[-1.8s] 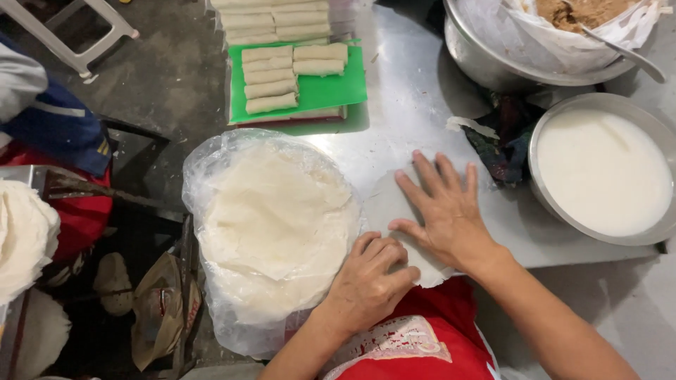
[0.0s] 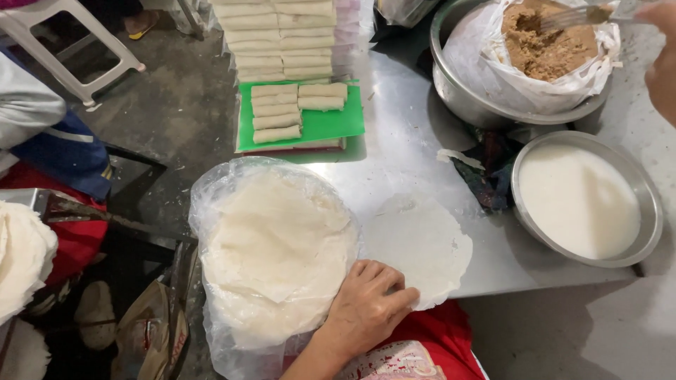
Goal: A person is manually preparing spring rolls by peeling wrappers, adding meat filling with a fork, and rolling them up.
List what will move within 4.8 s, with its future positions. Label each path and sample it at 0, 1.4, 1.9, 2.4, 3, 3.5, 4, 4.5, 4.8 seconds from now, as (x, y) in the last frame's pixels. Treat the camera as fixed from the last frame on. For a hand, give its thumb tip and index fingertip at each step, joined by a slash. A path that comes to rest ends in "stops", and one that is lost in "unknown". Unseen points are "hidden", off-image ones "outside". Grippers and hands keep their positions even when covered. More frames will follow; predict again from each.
metal fork: hidden (570, 40) (581, 47) (502, 183) (456, 262) (461, 258) (456, 240) (450, 213) (497, 171)

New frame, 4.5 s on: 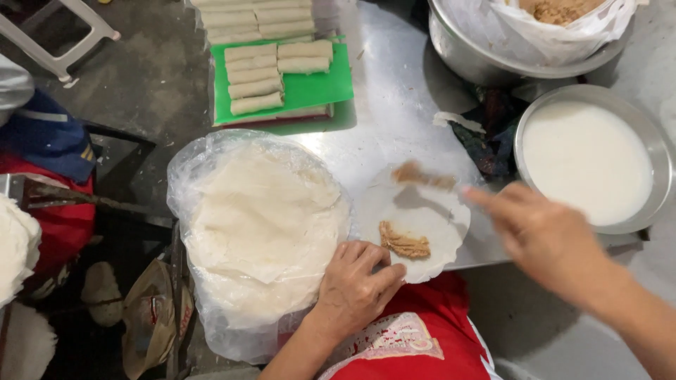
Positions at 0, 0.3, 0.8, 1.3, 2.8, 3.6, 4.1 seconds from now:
metal fork: (444, 183) (497, 135) (636, 10) stops
thin round spring roll wrapper: (412, 222) (413, 222) (417, 205) (408, 212) (393, 207) (405, 205) (407, 206)
left hand: (403, 267)/(397, 273) (401, 264)/(398, 273) (397, 195)/(400, 188) (408, 243)/(403, 244) (361, 233)/(375, 228) (401, 222)/(397, 226) (398, 216)/(395, 217)
right hand: (499, 218)/(471, 188) (642, 9)/outside (447, 176)/(438, 172) (417, 244)/(416, 247) (416, 228)/(395, 226) (413, 227)/(408, 227) (415, 212)/(412, 214)

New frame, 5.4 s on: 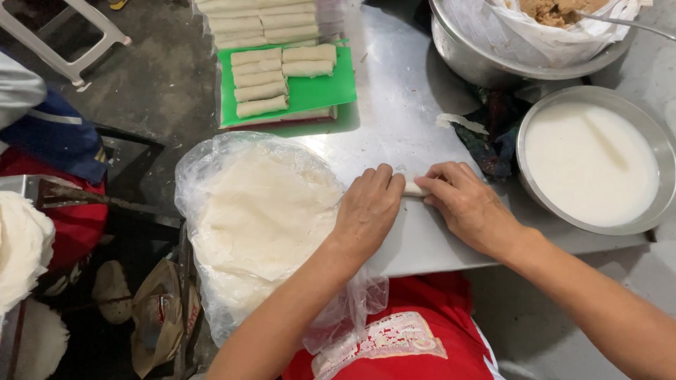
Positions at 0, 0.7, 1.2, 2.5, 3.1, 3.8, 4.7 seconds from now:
thin round spring roll wrapper: (412, 189) (410, 170) (361, 146) (262, 111) (270, 113) (261, 113) (261, 113)
thin spring roll wrapper with torn edge: hidden hidden hidden hidden hidden (285, 208) (399, 134)
left hand: (385, 194)/(390, 193) (399, 170)/(397, 155) (349, 151)/(360, 136) (253, 109)/(250, 94) (260, 112)/(246, 82) (272, 208)/(265, 173) (370, 157)/(368, 120)
right hand: (427, 192)/(418, 186) (416, 187)/(412, 155) (377, 144)/(362, 135) (282, 110)/(281, 103) (319, 115)/(279, 90) (315, 201)/(314, 196) (417, 132)/(410, 122)

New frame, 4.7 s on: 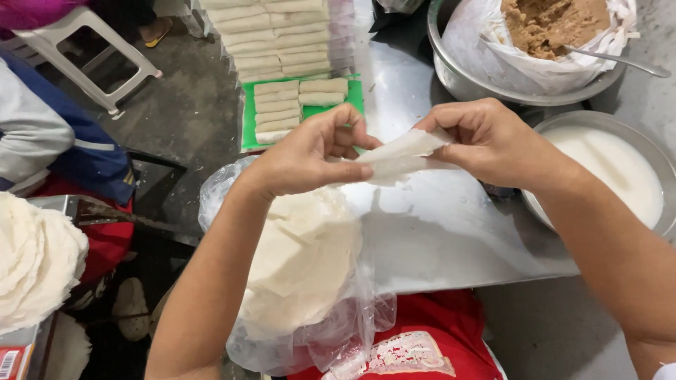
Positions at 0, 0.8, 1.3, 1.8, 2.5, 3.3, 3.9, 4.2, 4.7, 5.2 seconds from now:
metal fork: (618, 59) (618, 59) (618, 59) (618, 59) (618, 59) (618, 59) (568, 20) (582, 19) (602, 18) (501, 154)
thin spring roll wrapper with torn edge: (401, 155) (416, 213) (409, 223) (420, 229) (409, 225) (412, 228) stops
left hand: (376, 176)/(373, 143) (369, 214)/(360, 140) (366, 231)/(362, 229) (415, 291)/(404, 259) (411, 285)/(396, 269) (406, 284)/(400, 268) (380, 285)/(397, 271) (382, 278)/(390, 281) (389, 285)/(394, 274) (380, 267)/(391, 278)
right hand: (418, 154)/(412, 144) (439, 165)/(429, 148) (453, 234)/(453, 231) (469, 248)/(476, 244) (405, 236)/(414, 183) (415, 232)/(433, 192) (644, 32)/(621, 18) (645, 11)/(638, 18) (628, 15)/(621, 20) (555, 173)/(531, 153)

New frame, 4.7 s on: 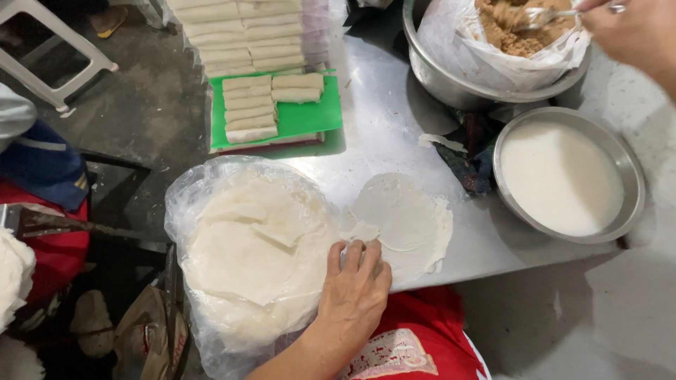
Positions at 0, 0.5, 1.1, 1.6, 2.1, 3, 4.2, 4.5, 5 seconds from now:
metal fork: (568, 13) (485, 146) (453, 236) (436, 240) (436, 238) (415, 224) (554, 51) stops
thin spring roll wrapper with torn edge: (399, 227) (397, 226) (398, 225) (398, 224) (397, 225) (396, 225) (388, 225) (389, 223) (393, 214)
left hand: (372, 282)/(377, 271) (362, 265)/(374, 276) (367, 266)/(375, 277) (367, 269)/(375, 274) (366, 269)/(375, 276) (368, 271)/(374, 276) (363, 271)/(374, 276) (369, 263)/(375, 270) (377, 207)/(376, 211)
right hand: (589, 11)/(582, 17) (529, 164)/(507, 145) (501, 258)/(468, 239) (488, 256)/(454, 239) (490, 252)/(455, 239) (473, 249)/(442, 228) (421, 215)/(390, 210) (407, 241)/(380, 246) (403, 229)/(401, 221)

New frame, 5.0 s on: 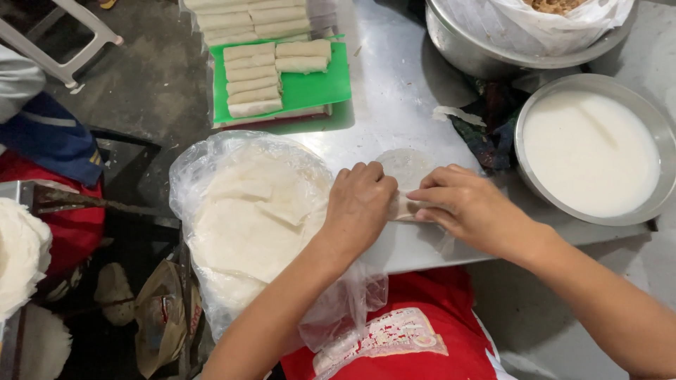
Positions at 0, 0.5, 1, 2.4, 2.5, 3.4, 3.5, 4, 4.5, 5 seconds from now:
thin spring roll wrapper with torn edge: (406, 196) (409, 194) (406, 191) (401, 182) (402, 182) (401, 176) (403, 177) (402, 172) (407, 160) (405, 150)
left hand: (388, 188)/(387, 192) (401, 224)/(400, 227) (407, 207)/(401, 207) (385, 208)/(394, 203) (386, 212)/(396, 205) (386, 184)/(384, 186) (386, 180)/(386, 183) (380, 174)/(382, 174) (381, 168)/(386, 164) (390, 158)/(386, 146)
right hand: (416, 212)/(414, 204) (415, 233)/(414, 230) (417, 209)/(419, 209) (410, 210)/(396, 202) (411, 209)/(400, 200) (406, 190)/(408, 186) (407, 185)/(407, 183) (411, 173)/(408, 171) (424, 159)/(414, 159) (411, 160)/(406, 140)

